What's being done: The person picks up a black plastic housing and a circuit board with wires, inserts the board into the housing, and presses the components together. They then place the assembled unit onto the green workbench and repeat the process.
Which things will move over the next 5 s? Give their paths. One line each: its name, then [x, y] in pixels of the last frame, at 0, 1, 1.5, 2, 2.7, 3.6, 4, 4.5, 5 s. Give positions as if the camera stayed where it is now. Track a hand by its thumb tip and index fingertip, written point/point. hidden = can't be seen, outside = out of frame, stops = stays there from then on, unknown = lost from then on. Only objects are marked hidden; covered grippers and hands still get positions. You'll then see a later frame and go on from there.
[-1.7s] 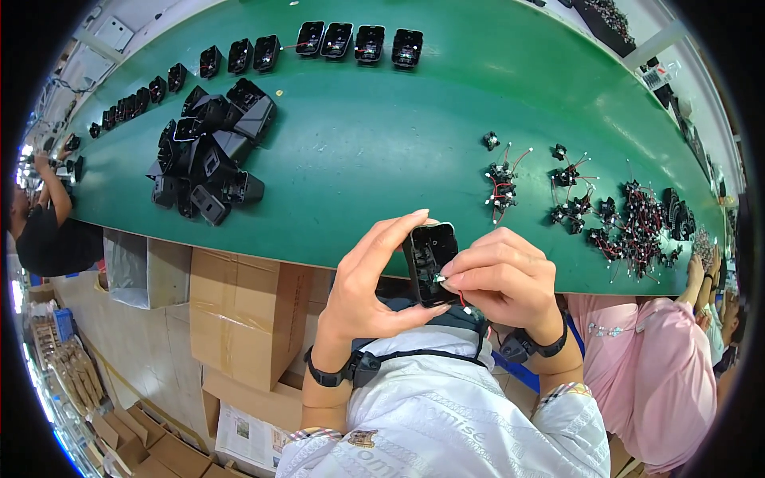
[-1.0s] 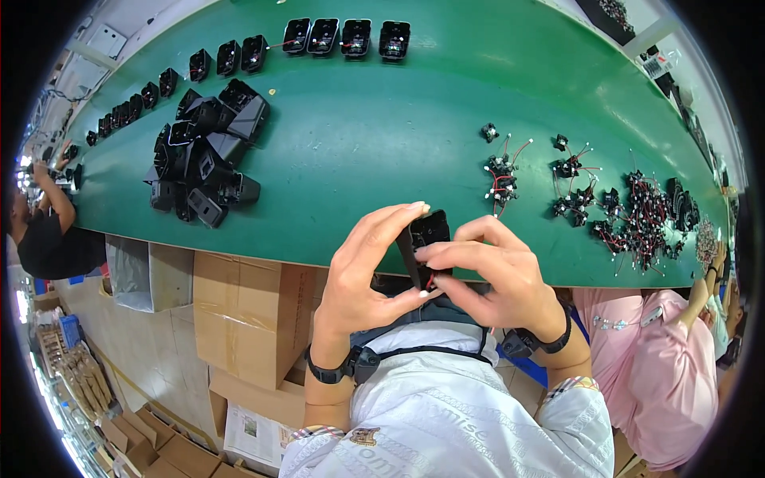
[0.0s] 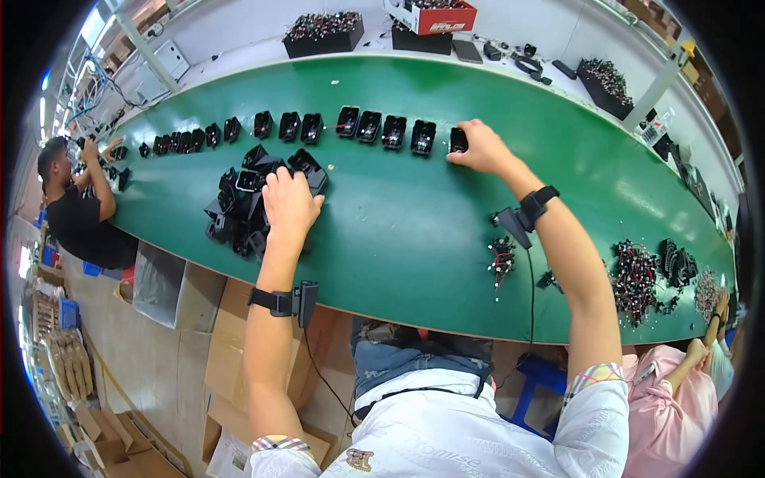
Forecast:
black plastic housing: [459, 141] [434, 145] stops
black plastic housing: [311, 183] [408, 264] [420, 278] [426, 292] [436, 288] [461, 137] [454, 143] [446, 145] [446, 145]
black plastic housing: [268, 246] [268, 246] [268, 246] [268, 246] [268, 246] [268, 246] [267, 249] [284, 287] [422, 298]
small circuit board with wires: [496, 219] [499, 215] [457, 271] [435, 308] [436, 300] hidden hidden hidden hidden
left hand: [315, 201]/[297, 182] [406, 303]/[406, 242] [425, 301]/[417, 248] [450, 312]/[426, 261] [455, 308]/[430, 254] [291, 260]/[259, 230] [281, 253]/[255, 231] [287, 303]/[258, 272] [424, 324]/[414, 275]
right hand: [450, 158]/[460, 127] [502, 220]/[504, 214] [465, 273]/[469, 266] [440, 311]/[444, 305] [439, 325]/[438, 288] [458, 153]/[465, 117] [455, 164]/[455, 125] [509, 249]/[506, 230] [528, 280]/[514, 254]

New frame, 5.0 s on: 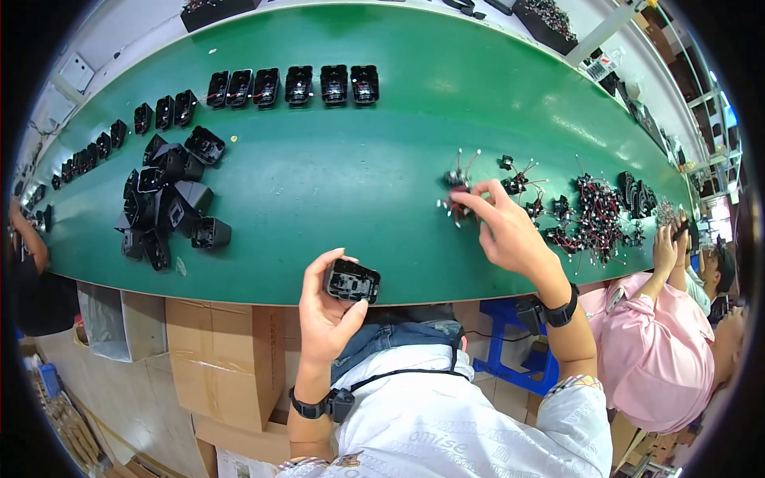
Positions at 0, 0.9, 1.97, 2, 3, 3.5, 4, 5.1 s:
black plastic housing: [353, 282] [382, 272] [403, 283] [403, 283] [385, 99] [373, 85] [350, 84] [350, 84]
black plastic housing: [210, 233] [210, 233] [210, 233] [210, 233] [210, 233] [234, 255] [299, 253] [385, 267]
small circuit board with wires: [458, 197] [490, 208] [408, 301] [408, 301] hidden hidden hidden hidden
small circuit board with wires: hidden [461, 216] [461, 216] [461, 216] [461, 216] [461, 216] [461, 216] [455, 255]
left hand: [366, 304]/[340, 250] [389, 297]/[366, 239] [396, 307]/[403, 245] [397, 308]/[404, 246] [233, 240]/[201, 230] [254, 247]/[241, 257] [320, 258]/[296, 230] [403, 289]/[376, 244]
right hand: [477, 228]/[456, 202] [495, 210]/[492, 204] [429, 302]/[425, 300] [427, 303]/[424, 301] [391, 125]/[382, 72] [376, 104]/[374, 64] [495, 163]/[490, 148] [462, 248]/[449, 231]

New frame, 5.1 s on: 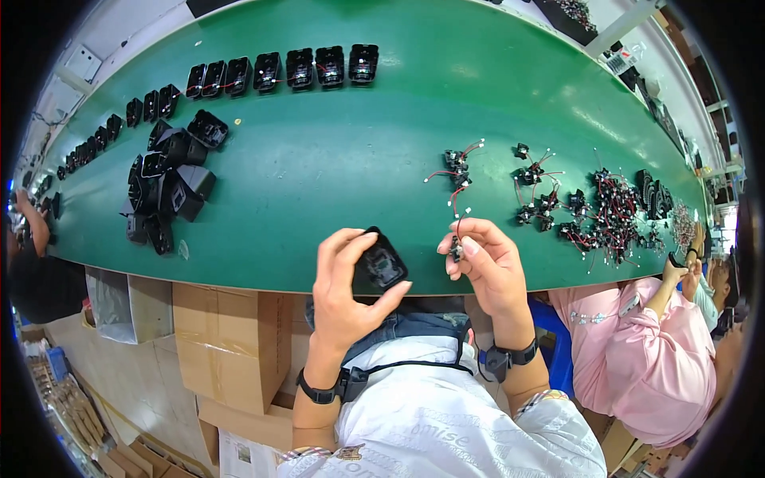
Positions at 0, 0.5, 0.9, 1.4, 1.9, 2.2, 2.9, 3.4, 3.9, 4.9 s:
black plastic housing: [380, 259] [391, 260] [388, 262] [388, 274] [383, 271] [386, 273] [357, 187] [347, 132] [379, 70] [355, 64]
black plastic housing: [208, 129] [208, 129] [208, 129] [208, 129] [208, 129] [208, 129] [208, 129] [208, 129] [247, 150] [363, 218]
small circuit board with wires: [455, 250] [420, 265] [427, 257] [406, 287] [385, 282] [384, 284] hidden hidden hidden hidden
left hand: [400, 283]/[370, 236] [410, 287]/[385, 239] [412, 283]/[376, 229] [416, 297]/[369, 231] [413, 310]/[370, 242] [415, 318]/[369, 242] [378, 216]/[345, 132] [357, 165]/[305, 103] [242, 131]/[212, 107] [375, 239]/[353, 180]
right hand: [463, 243]/[450, 223] [425, 273]/[418, 250] [427, 268]/[429, 256] [411, 287]/[415, 280] [413, 291]/[400, 277] [413, 305]/[401, 256] [373, 220]/[350, 154] [343, 136]/[343, 116] [378, 70]/[382, 52] [448, 195]/[466, 177]

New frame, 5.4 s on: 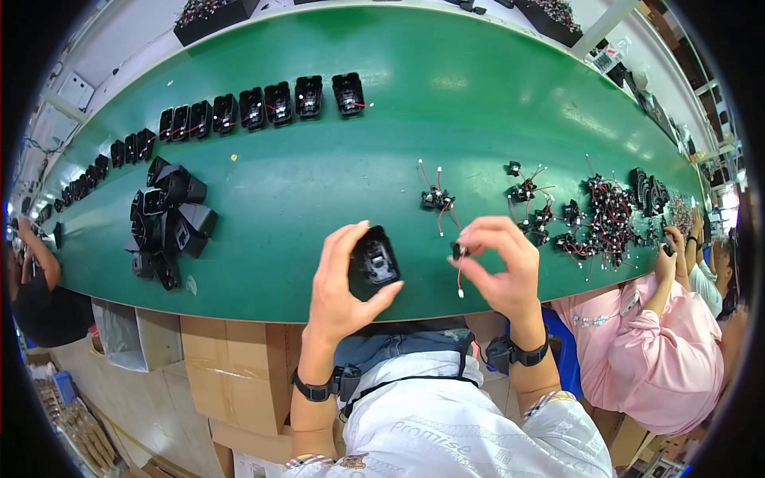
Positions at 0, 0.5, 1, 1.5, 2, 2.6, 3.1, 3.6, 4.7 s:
black plastic housing: [377, 258] [382, 262] [385, 263] [409, 284] [405, 285] [406, 289] [402, 282] [399, 210] [351, 90]
black plastic housing: [198, 219] [198, 219] [198, 219] [198, 219] [198, 219] [198, 219] [198, 219] [198, 219] [332, 232]
small circuit board with wires: [459, 251] [429, 263] [426, 263] [426, 301] [416, 302] [406, 301] [405, 292] hidden hidden
left hand: [396, 283]/[367, 223] [399, 283]/[369, 230] [404, 283]/[376, 231] [423, 309]/[392, 245] [416, 309]/[393, 254] [420, 316]/[395, 255] [412, 300]/[385, 255] [359, 259]/[321, 211] [331, 269]/[342, 242]
right hand: [461, 257]/[468, 237] [438, 272]/[437, 257] [432, 269]/[433, 262] [427, 306]/[430, 300] [424, 308]/[424, 304] [418, 306]/[416, 302] [411, 320]/[408, 289] [396, 245]/[392, 167] [481, 192]/[479, 163]

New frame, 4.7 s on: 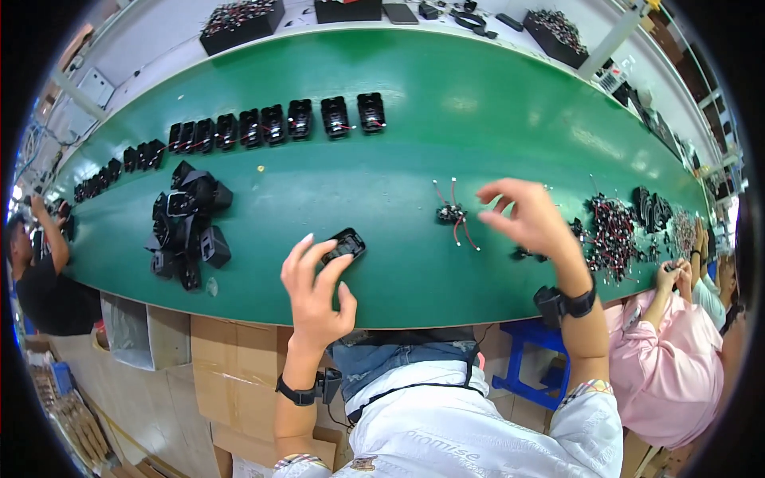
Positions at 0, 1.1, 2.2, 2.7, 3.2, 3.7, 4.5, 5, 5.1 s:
black plastic housing: [342, 249] [397, 270] [411, 291] [415, 294] [417, 293] [403, 231] [384, 107] [381, 117] [381, 117]
black plastic housing: [214, 246] [214, 246] [214, 246] [214, 246] [214, 246] [214, 246] [274, 248] [359, 275] [358, 261]
small circuit board with wires: hidden [489, 260] [430, 297] [427, 310] [417, 298] hidden hidden hidden hidden
left hand: [340, 283]/[350, 258] [402, 288]/[390, 251] [426, 315]/[399, 261] [427, 315]/[401, 265] [428, 316]/[409, 261] [384, 268]/[344, 226] [278, 248]/[264, 235] [369, 252]/[349, 256] [374, 239]/[348, 237]
right hand: [482, 212]/[481, 183] [482, 265]/[486, 246] [433, 304]/[434, 295] [434, 311]/[433, 303] [431, 312]/[424, 297] [415, 251]/[402, 184] [391, 130]/[391, 81] [495, 253]/[502, 238] [477, 256]/[486, 238]

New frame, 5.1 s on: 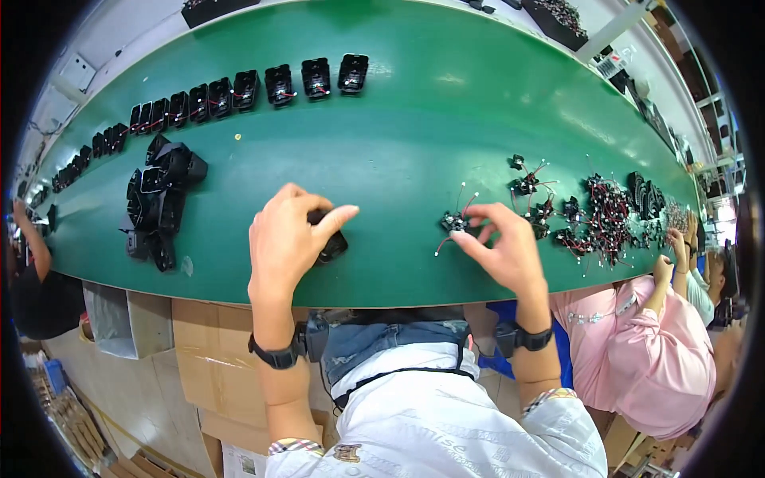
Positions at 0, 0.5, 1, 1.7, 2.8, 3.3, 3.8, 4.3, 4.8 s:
black plastic housing: [329, 237] [355, 226] [381, 240] [387, 244] [418, 273] [425, 276] stops
small circuit board with wires: hidden [462, 224] [476, 222] [462, 258] [443, 278] [447, 266] [448, 266] [431, 288] [424, 289]
left hand: [348, 213]/[321, 211] [366, 252]/[340, 197] [386, 263]/[370, 208] [397, 269]/[376, 212] [427, 306]/[407, 235] [434, 306]/[416, 236] [432, 310]/[410, 239] [436, 300]/[416, 237] [432, 306]/[416, 237]
right hand: [462, 234]/[472, 215] [465, 230]/[465, 214] [486, 216]/[482, 209] [455, 263]/[445, 250] [439, 286]/[427, 254] [455, 271]/[447, 256] [453, 272]/[450, 258] [431, 295]/[434, 283] [436, 304]/[427, 285]

